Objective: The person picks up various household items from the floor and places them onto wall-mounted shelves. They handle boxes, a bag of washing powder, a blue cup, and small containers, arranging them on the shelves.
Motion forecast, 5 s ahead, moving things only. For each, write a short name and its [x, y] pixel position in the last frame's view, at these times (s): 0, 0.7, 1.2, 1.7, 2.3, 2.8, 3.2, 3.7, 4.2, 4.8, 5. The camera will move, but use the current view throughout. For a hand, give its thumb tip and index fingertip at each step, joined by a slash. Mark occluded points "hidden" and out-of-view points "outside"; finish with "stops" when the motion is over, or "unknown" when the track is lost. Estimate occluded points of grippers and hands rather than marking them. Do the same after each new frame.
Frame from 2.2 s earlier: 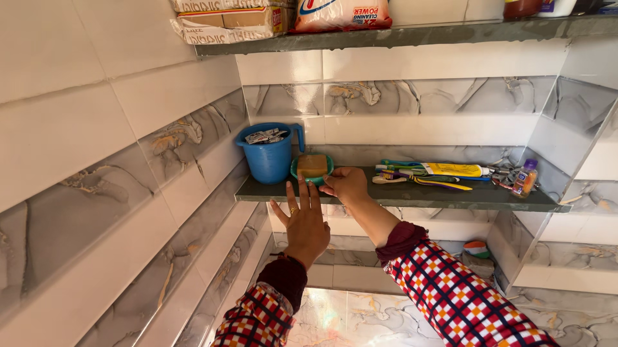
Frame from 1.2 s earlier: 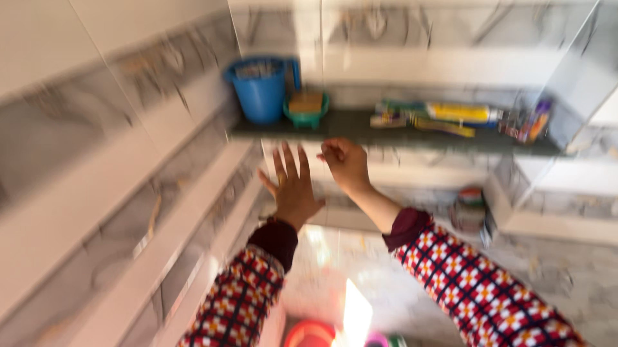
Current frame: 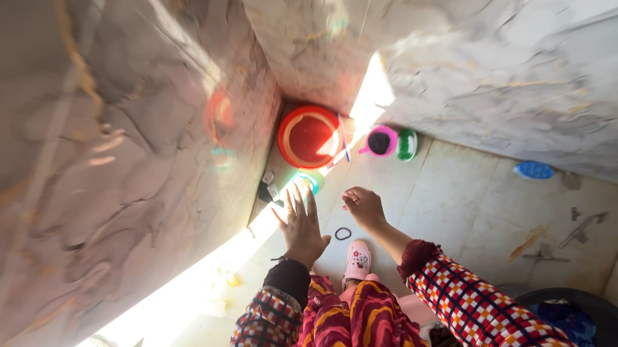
teal soap dish with worn oval brown soap: [308, 182] [308, 182] [308, 187] [306, 200] [337, 150] [390, 83] outside hidden hidden hidden hidden
left hand: [329, 239]/[305, 186] [303, 227]/[297, 190] [297, 211]/[294, 177] [298, 215]/[293, 181] [328, 185]/[323, 132] [354, 136]/[382, 48] [433, 100]/outside unknown
right hand: [343, 197]/[345, 195] [319, 203]/[321, 203] [318, 195]/[324, 193] [318, 208]/[318, 205] [354, 163]/[353, 158] [419, 104]/[415, 95] outside unknown

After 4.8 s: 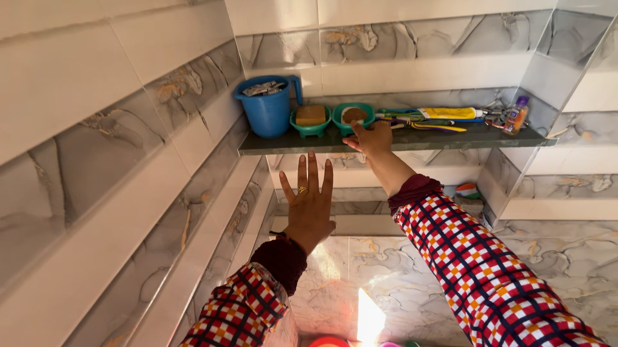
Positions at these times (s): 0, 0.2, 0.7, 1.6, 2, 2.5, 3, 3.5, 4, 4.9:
left hand: [333, 226]/[327, 162] [334, 229]/[329, 165] [344, 234]/[338, 171] [358, 305]/[339, 234] [340, 328]/[334, 265] outside/[325, 310] outside/[310, 336] outside outside outside
right hand: [354, 122]/[356, 131] [358, 126]/[359, 129] [349, 158]/[355, 150] [357, 239]/[359, 220] [350, 270]/[352, 251] [337, 318]/[342, 298] [336, 338]/[344, 320] outside/[344, 339] outside outside

